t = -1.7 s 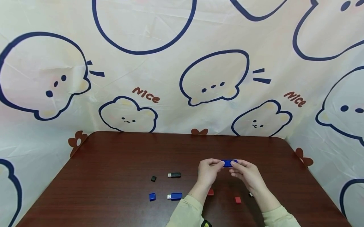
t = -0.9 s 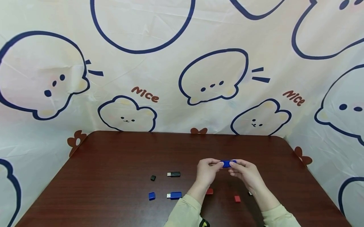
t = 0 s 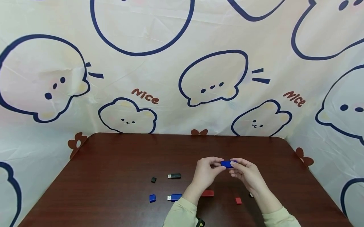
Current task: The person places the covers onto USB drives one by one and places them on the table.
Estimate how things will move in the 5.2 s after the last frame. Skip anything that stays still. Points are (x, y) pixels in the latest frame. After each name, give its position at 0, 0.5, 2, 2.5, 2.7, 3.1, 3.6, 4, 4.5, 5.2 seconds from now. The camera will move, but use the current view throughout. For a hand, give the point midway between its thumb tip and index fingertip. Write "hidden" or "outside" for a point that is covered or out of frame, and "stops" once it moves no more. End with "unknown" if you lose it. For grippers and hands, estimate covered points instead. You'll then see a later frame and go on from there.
capped blue USB drive: (228, 165) (228, 164) (232, 169) (238, 170) (238, 171) (237, 173) (237, 176) stops
left hand: (222, 164) (222, 164) (225, 168) (230, 170) (229, 172) (226, 174) (228, 175) (226, 175) (226, 175) (236, 195)
right hand: (226, 161) (226, 162) (229, 168) (237, 170) (237, 172) (236, 174) (237, 176) (237, 176) (236, 175) (249, 189)

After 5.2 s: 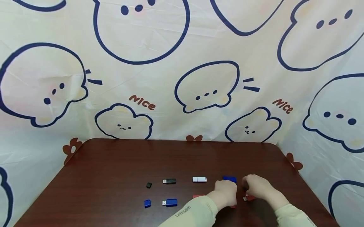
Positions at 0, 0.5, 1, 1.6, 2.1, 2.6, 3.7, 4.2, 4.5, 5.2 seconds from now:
red USB drive: (249, 198) (249, 196) (246, 190) (229, 176) (222, 176) (217, 177) (211, 179) (210, 180) (209, 181) (209, 183)
red USB cap: (233, 206) hidden hidden (209, 179) (202, 178) (200, 178) (197, 179) (198, 180) (199, 182) (200, 183)
right hand: (242, 192) (247, 198) (243, 193) (221, 177) (215, 176) (211, 176) (206, 179) (205, 179) (204, 181) (203, 182)

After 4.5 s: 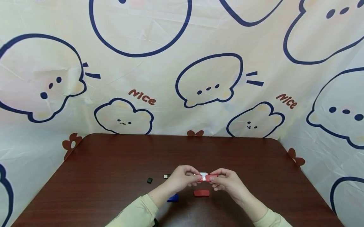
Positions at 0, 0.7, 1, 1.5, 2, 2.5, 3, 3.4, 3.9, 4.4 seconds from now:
left hand: (198, 177) (200, 180) (199, 181) (199, 178) (199, 179) (199, 179) (199, 181) (199, 182) (201, 183) (202, 186)
right hand: (205, 177) (204, 179) (204, 178) (204, 177) (204, 179) (203, 179) (203, 179) (203, 180) (204, 181) (205, 186)

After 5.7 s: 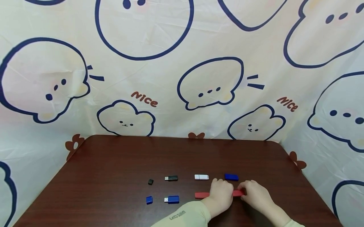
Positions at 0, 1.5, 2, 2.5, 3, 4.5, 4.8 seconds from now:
black USB drive: (172, 178) (172, 178) (172, 178) (172, 178) (172, 178) (180, 166) (183, 165)
black USB cap: (151, 182) (151, 182) (151, 182) (151, 182) (151, 182) (153, 175) (156, 171)
left hand: (226, 195) (226, 194) (219, 188) (165, 175) (144, 183) (150, 181) (154, 177)
right hand: (236, 195) (239, 195) (238, 194) (206, 179) (170, 178) (176, 169) (179, 167)

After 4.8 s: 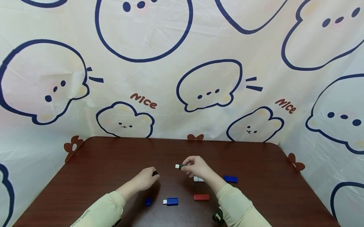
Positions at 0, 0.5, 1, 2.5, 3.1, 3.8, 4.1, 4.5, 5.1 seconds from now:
black USB drive: (182, 166) (183, 167) (187, 168) (191, 170) (189, 171) (188, 173) stops
black USB cap: (155, 173) (158, 172) (162, 172) (176, 173) (179, 172) stops
left hand: (153, 178) (155, 171) (164, 176) (173, 173) (176, 173) stops
right hand: (178, 168) (179, 169) (183, 168) (189, 169) (187, 170) stops

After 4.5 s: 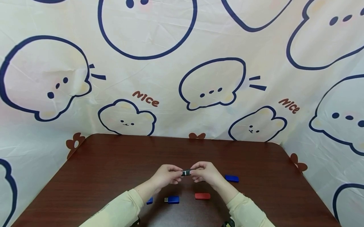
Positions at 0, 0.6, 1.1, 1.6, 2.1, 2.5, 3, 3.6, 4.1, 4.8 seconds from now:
black USB drive: (188, 172) (188, 171) (188, 172) (188, 172) (188, 171) (189, 171) (189, 172) (187, 172) (178, 172) (167, 175)
black USB cap: (183, 173) (182, 173) (183, 173) (183, 173) (183, 172) (182, 172) (182, 172) (180, 172) (172, 172) (161, 175)
left hand: (179, 172) (178, 172) (178, 172) (179, 172) (180, 172) (179, 173) (179, 174) (178, 174) (169, 175) (158, 176)
right hand: (186, 171) (186, 169) (186, 171) (186, 171) (186, 170) (186, 174) (185, 174) (182, 174) (176, 174) (166, 176)

